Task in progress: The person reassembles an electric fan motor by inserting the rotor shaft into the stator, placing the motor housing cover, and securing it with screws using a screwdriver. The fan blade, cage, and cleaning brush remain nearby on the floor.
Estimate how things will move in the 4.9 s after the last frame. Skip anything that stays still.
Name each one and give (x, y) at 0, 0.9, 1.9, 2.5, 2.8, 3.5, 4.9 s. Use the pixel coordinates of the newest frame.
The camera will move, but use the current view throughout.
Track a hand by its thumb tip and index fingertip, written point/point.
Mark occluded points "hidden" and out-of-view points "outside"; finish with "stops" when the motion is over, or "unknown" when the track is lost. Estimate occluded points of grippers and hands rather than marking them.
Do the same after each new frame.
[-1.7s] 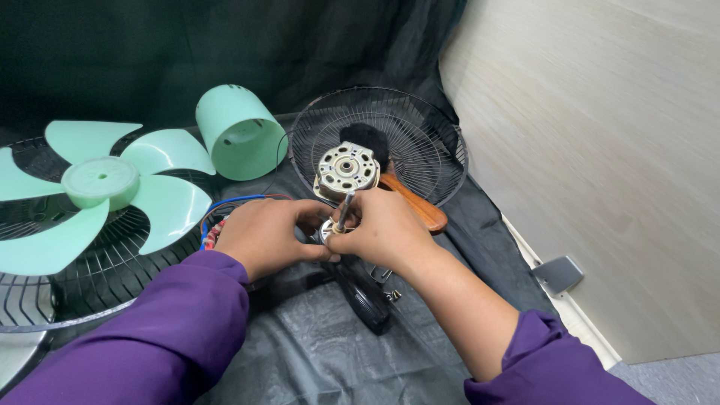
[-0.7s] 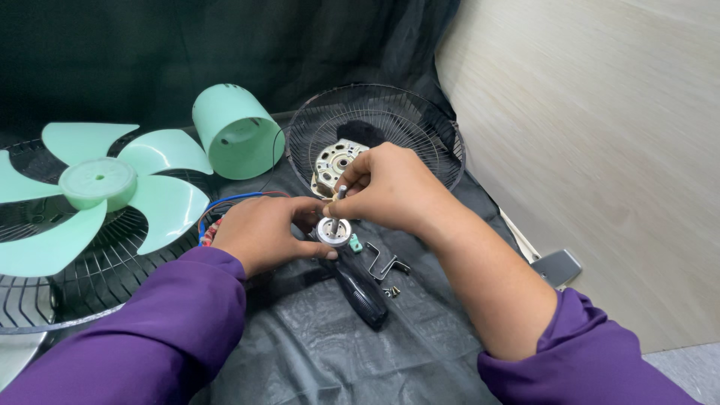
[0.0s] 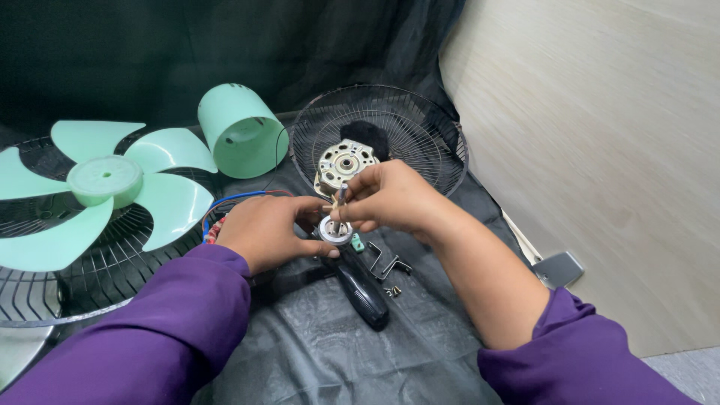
star-shaped plastic spacer: (336, 207) (336, 194) (337, 192) (333, 219) (337, 225) hidden hidden
motor stator with windings: (215, 232) (215, 232) (215, 232) (215, 232) (215, 232) (215, 232) (247, 248)
left hand: (334, 256)/(326, 215) (332, 258)/(330, 209) (334, 256)/(326, 217) (333, 255)/(327, 209) (327, 248)/(327, 211) (333, 252)/(328, 216) (263, 279)/(205, 222)
right hand: (332, 216)/(335, 201) (351, 186)/(340, 196) (346, 182)/(327, 188) (344, 214)/(327, 208) (333, 237)/(347, 223) (322, 215)/(330, 207) (311, 212)/(326, 216)

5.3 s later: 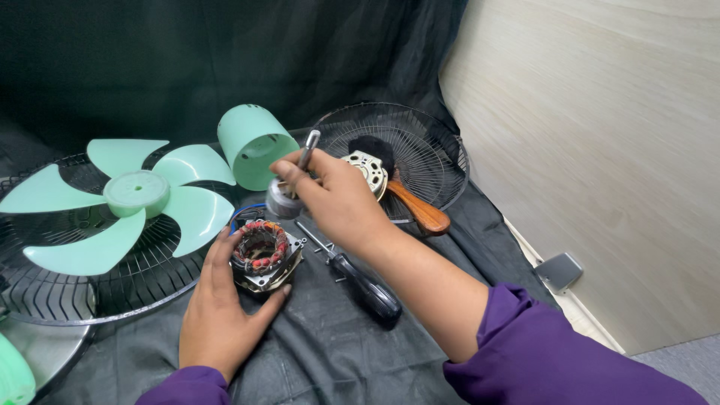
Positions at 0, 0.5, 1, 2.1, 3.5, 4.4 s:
metal rotor with shaft: (288, 191) (252, 229) (255, 231) (255, 227) (256, 233) (256, 239)
star-shaped plastic spacer: (289, 189) hidden hidden (254, 228) (256, 230) (256, 241)
motor stator with windings: (264, 254) (257, 264) (256, 266) (251, 268) (251, 263) (258, 264)
left hand: (284, 290)/(230, 230) (282, 290)/(219, 228) (283, 289)/(221, 229) (284, 290)/(216, 228) (282, 289)/(212, 241) (284, 289)/(214, 242)
right hand: (281, 168)/(279, 172) (243, 213)/(243, 213) (246, 204)/(251, 204) (234, 238)/(247, 217) (246, 257)/(263, 219) (242, 222)/(247, 210)

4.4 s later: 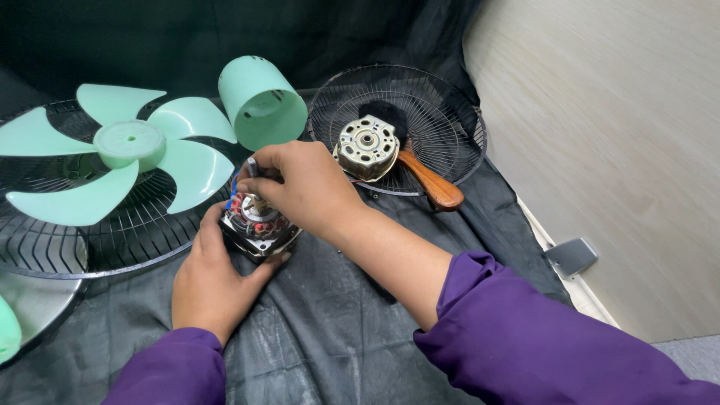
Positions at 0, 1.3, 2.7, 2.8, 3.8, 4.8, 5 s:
motor stator with windings: (259, 231) (257, 230) (262, 232) (263, 233) (261, 236) (241, 249) (240, 248)
perforated metal motor cover: (367, 146) (367, 146) (253, 158) (254, 159) (253, 172) (255, 204) (255, 202)
right hand: (243, 185)/(249, 173) (263, 199)/(254, 179) (232, 192)/(257, 119) (232, 195)/(257, 122) (231, 209)/(256, 141) (256, 239)/(269, 170) (245, 238)/(269, 170)

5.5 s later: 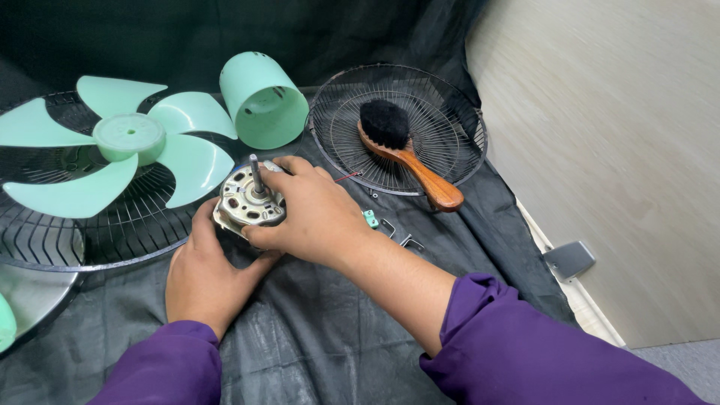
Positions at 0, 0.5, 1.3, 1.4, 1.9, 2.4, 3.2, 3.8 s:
left hand: (278, 253)/(212, 202) (280, 251)/(216, 205) (270, 258)/(214, 207) (270, 259)/(213, 208) (271, 254)/(209, 198) (272, 252)/(225, 201) (270, 245)/(212, 185) (275, 246)/(211, 188)
right hand: (251, 237)/(265, 169) (253, 244)/(263, 169) (247, 244)/(262, 176) (250, 245)/(265, 177) (252, 244)/(267, 178) (261, 246)/(272, 174) (283, 247)/(266, 168) (348, 191)/(335, 182)

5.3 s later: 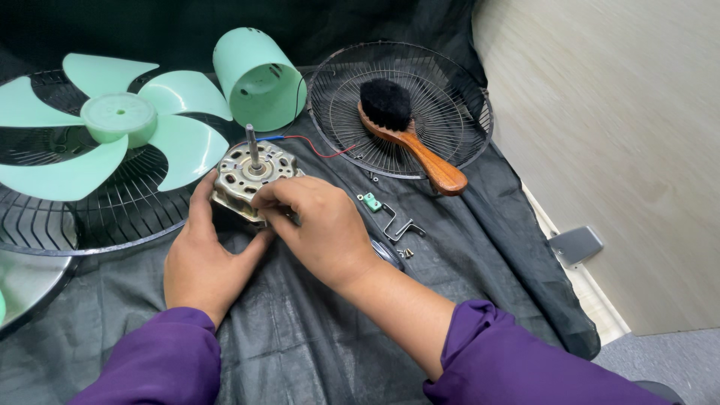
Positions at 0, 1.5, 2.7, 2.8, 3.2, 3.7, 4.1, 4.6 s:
black-handled screwdriver: (384, 253) (337, 198) hidden hidden (356, 273) stops
right hand: (264, 211)/(261, 201) (346, 240)/(335, 232) (285, 212)/(253, 198) (279, 230)/(257, 211) (255, 230)/(256, 218) (242, 224)/(253, 215) (253, 217)/(262, 210) (260, 223)/(260, 213)

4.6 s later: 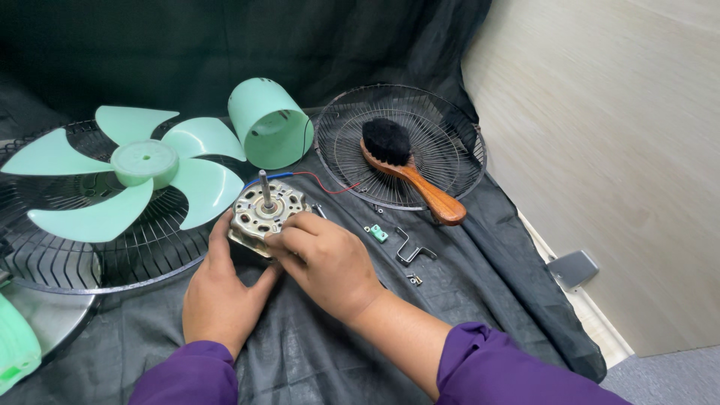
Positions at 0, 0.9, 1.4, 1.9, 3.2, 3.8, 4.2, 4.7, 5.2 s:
small metal nut: hidden hidden (319, 224) hidden (295, 234) (274, 243) hidden hidden hidden
left hand: (279, 265)/(224, 209) (281, 268)/(226, 209) (285, 265)/(226, 210) (285, 265)/(227, 212) (281, 265)/(225, 211) (242, 247)/(245, 241) (250, 258)/(255, 252) (267, 264)/(261, 271) (272, 268)/(271, 273)
right hand: (274, 251)/(274, 242) (283, 259)/(275, 249) (330, 226)/(316, 203) (325, 236)/(309, 215) (300, 242)/(300, 228) (281, 250)/(280, 236) (274, 261)/(265, 239) (286, 252)/(264, 233) (292, 265)/(275, 255)

